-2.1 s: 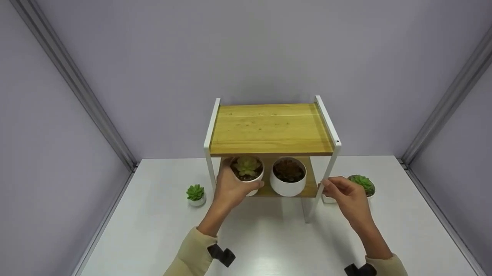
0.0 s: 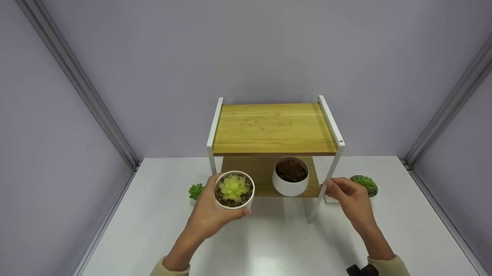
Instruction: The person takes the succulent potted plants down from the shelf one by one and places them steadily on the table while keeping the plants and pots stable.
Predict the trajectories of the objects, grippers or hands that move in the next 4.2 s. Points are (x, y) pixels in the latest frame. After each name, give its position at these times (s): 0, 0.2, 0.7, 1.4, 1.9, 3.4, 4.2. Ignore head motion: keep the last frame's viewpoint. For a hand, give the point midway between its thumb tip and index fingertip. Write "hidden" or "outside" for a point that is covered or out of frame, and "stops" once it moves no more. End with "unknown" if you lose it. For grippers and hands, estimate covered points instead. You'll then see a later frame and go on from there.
yellow-green succulent in tapered white pot: hidden (232, 197) (222, 205) (211, 216) (204, 218) (186, 220) (190, 216)

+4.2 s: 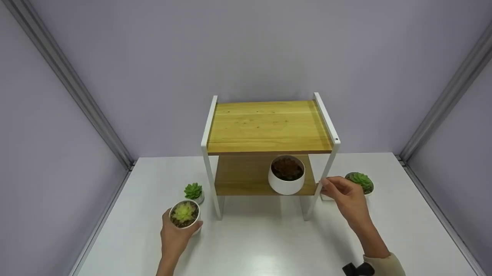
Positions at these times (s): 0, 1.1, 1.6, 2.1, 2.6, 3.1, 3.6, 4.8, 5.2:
left hand: (187, 212) (187, 211) (188, 212) (189, 212) (184, 211) (184, 205) (191, 196) (209, 183) (209, 177)

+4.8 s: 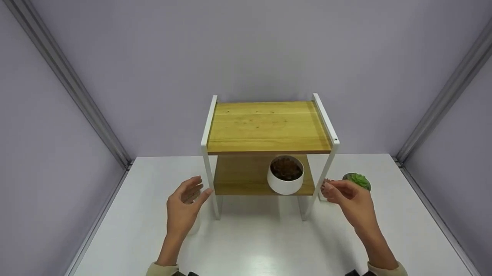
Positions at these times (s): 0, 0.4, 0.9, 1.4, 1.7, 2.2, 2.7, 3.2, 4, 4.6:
left hand: (208, 182) (208, 176) (209, 172) (214, 169) stops
right hand: (325, 184) (322, 186) (314, 191) (306, 193) (299, 191) (291, 180) (289, 175) (284, 169) stops

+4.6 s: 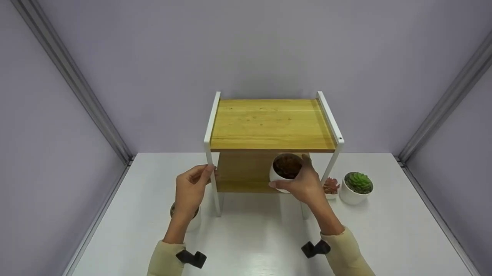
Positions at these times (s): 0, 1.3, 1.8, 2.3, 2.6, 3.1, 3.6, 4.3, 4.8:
orange-brown succulent in round white pot: (288, 172) (286, 172) (286, 172) (286, 176) (288, 179) (290, 185) (296, 192) (311, 205) (318, 212)
right hand: (288, 165) (285, 166) (285, 169) (285, 173) (287, 175) (288, 181) (293, 187) (307, 201) (314, 207)

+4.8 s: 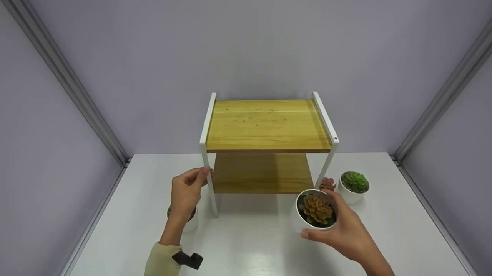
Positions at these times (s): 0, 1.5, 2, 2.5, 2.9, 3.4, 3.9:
orange-brown succulent in round white pot: (314, 212) (335, 221) (339, 218) (340, 216) stops
right hand: (310, 207) (330, 215) (335, 214) (338, 211) (339, 211) stops

